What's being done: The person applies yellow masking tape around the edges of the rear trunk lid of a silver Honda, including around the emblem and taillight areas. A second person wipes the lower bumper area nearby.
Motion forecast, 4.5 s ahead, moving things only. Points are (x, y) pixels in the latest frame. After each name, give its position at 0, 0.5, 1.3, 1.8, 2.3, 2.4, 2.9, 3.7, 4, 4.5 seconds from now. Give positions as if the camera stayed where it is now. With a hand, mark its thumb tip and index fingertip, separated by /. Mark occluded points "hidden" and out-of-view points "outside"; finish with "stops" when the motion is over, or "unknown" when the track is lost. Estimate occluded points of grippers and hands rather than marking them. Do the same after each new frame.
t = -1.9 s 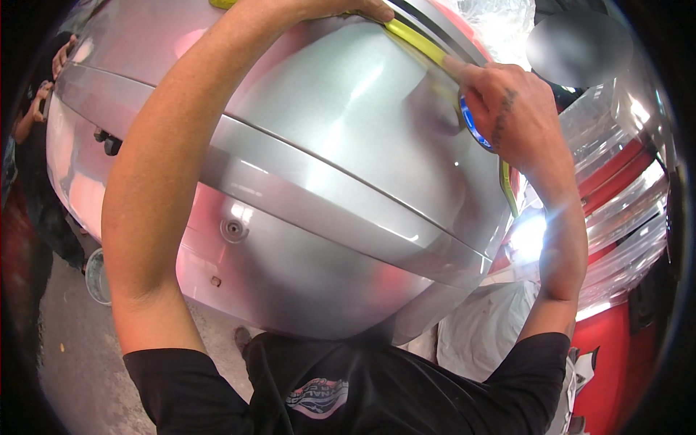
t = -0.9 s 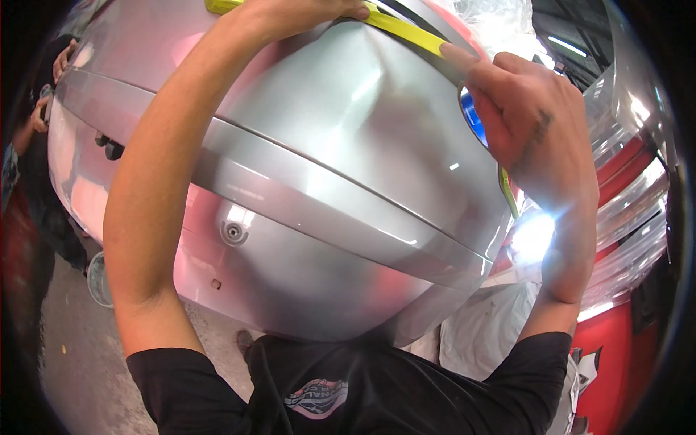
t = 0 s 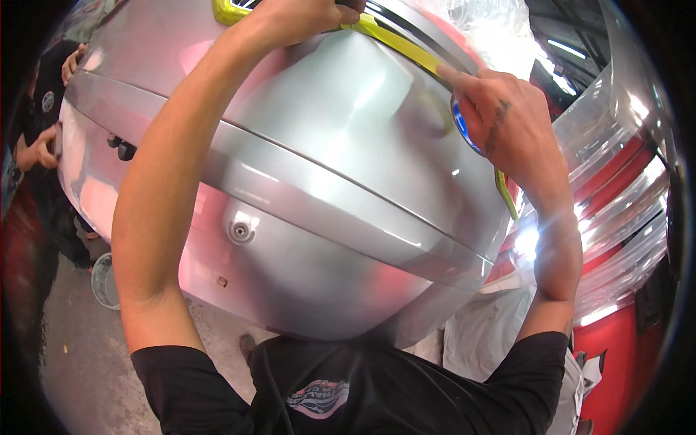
left hand: (354, 11)/(352, 6) (354, 16)/(348, 18) (354, 6)/(348, 7) (356, 8)/(344, 10) (348, 5)/(343, 9) (347, 8)/(341, 12) (358, 7)/(348, 11) (369, 20)/(364, 6) (369, 18)/(368, 1) (364, 15)/outside

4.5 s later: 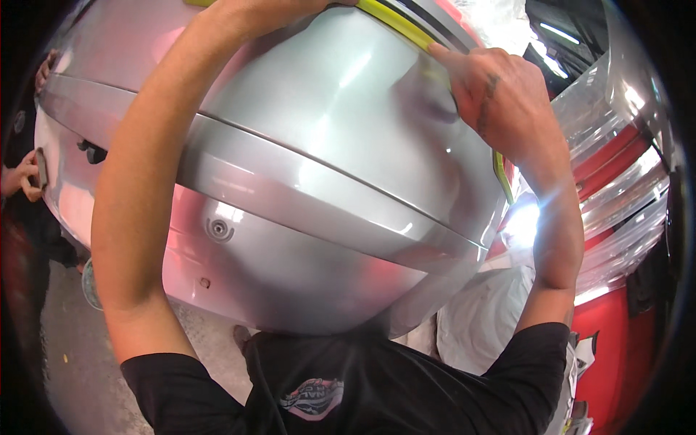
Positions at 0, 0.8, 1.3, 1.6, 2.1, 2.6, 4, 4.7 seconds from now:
yellow masking tape roll with blue core: hidden hidden (474, 112) (485, 113) hidden hidden hidden (516, 144)
long strip of yellow masking tape: (393, 21) (396, 21) (412, 31) (427, 37) (424, 40) (436, 47) (457, 70) (480, 87)
left hand: outside outside (393, 17)/outside (394, 16)/outside (394, 19)/outside (426, 36)/outside (444, 56)/(446, 6) (463, 73)/(465, 28)
right hand: (465, 79)/(443, 57) (466, 80)/(441, 57) (468, 75)/(439, 50) (494, 91)/(461, 58) (480, 87)/(453, 65) (477, 85)/(448, 59) (496, 115)/(488, 105) (518, 137)/(514, 123)

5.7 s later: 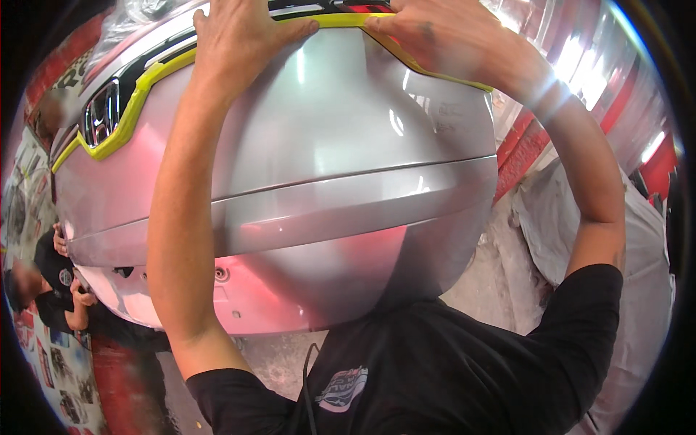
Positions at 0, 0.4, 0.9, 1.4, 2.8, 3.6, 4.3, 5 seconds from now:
yellow masking tape roll with blue core: hidden hidden hidden hidden hidden (429, 17) (407, 29) (408, 33)
long strip of yellow masking tape: (331, 20) (334, 19) (345, 22) (345, 23) (348, 26) (223, 25) stops
left hand: (309, 21)/outside (311, 17)/outside (335, 24)/outside (353, 36)/outside (361, 16)/outside (348, 14)/outside (144, 26)/(128, 2) (148, 84)/(126, 54)
right hand: (400, 25)/(400, 26) (398, 23)/(402, 26) (440, 45)/(424, 32) (418, 36)/(409, 27) (420, 16)/(424, 5) (428, 21)/outside (404, 37)/(389, 8) (409, 45)/(390, 8)

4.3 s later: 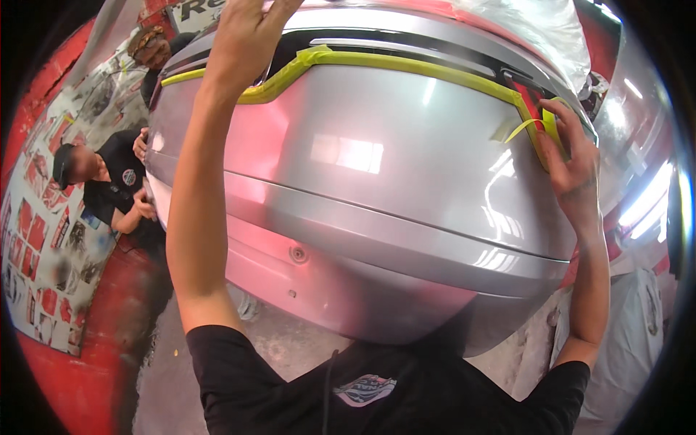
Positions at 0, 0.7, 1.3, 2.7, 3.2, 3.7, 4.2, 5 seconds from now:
yellow masking tape roll with blue core: (550, 126) (551, 131) (540, 126) (408, 88) (398, 96) (408, 85) (438, 20) (363, 40)
small piece of yellow masking tape: hidden hidden hidden hidden hidden (391, 103) (337, 67) (307, 36)
left hand: (316, 2)/outside (300, 60)/(284, 18) (312, 62)/(291, 6) (393, 105)/(393, 89) (384, 105)/(380, 84) (385, 109)/(380, 95) (328, 75)/(322, 73) (303, 38)/(303, 39)
right hand: (545, 131)/(544, 99) (547, 141)/(545, 101) (541, 136)/(536, 96) (418, 88)/(390, 56) (404, 102)/(400, 103) (414, 113)/(416, 110) (447, 46)/(441, 38) (317, 28)/(321, 24)

